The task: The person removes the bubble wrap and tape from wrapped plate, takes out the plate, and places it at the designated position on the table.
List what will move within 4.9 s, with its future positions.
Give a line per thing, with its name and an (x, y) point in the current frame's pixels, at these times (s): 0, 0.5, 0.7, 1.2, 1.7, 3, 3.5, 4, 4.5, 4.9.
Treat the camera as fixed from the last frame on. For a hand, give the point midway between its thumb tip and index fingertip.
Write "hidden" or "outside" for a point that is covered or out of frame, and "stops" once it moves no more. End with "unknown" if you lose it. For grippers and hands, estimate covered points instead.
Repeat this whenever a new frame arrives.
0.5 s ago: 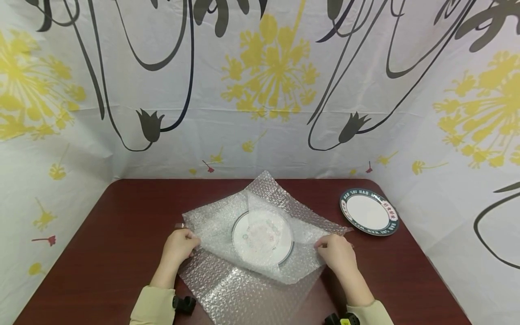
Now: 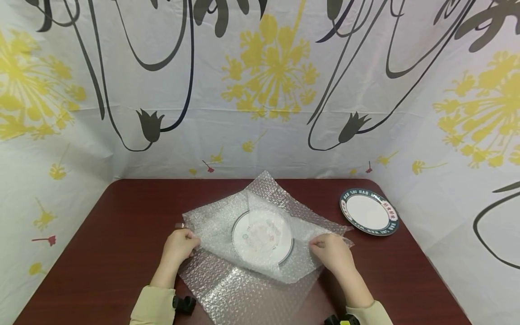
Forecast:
left hand: (199, 243) (200, 243) (200, 243) (200, 243) (202, 239) (201, 244) (200, 236) (215, 231) (219, 234) (217, 235)
right hand: (315, 247) (311, 239) (313, 236) stops

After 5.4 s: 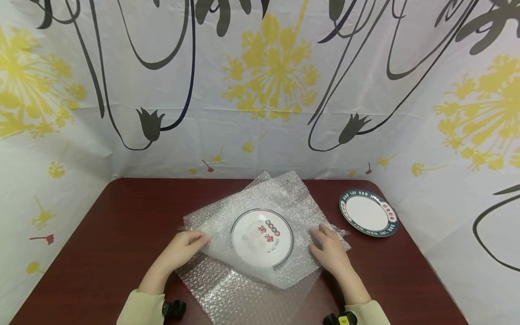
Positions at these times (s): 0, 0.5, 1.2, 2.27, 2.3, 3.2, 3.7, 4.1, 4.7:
left hand: (211, 242) (209, 246) (212, 260) stops

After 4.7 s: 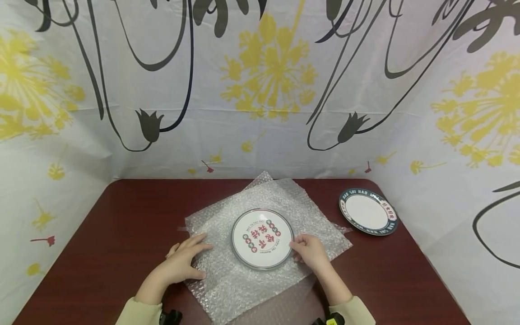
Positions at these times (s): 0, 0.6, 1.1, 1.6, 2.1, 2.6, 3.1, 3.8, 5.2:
white plate with red characters: (262, 239) (264, 239) (271, 237) (280, 230) (293, 220) (309, 211) (324, 206) (345, 205) (370, 216)
right hand: (296, 246) (297, 244) (303, 242) (312, 240) (323, 234) (337, 228) (347, 226) (363, 227) (384, 237)

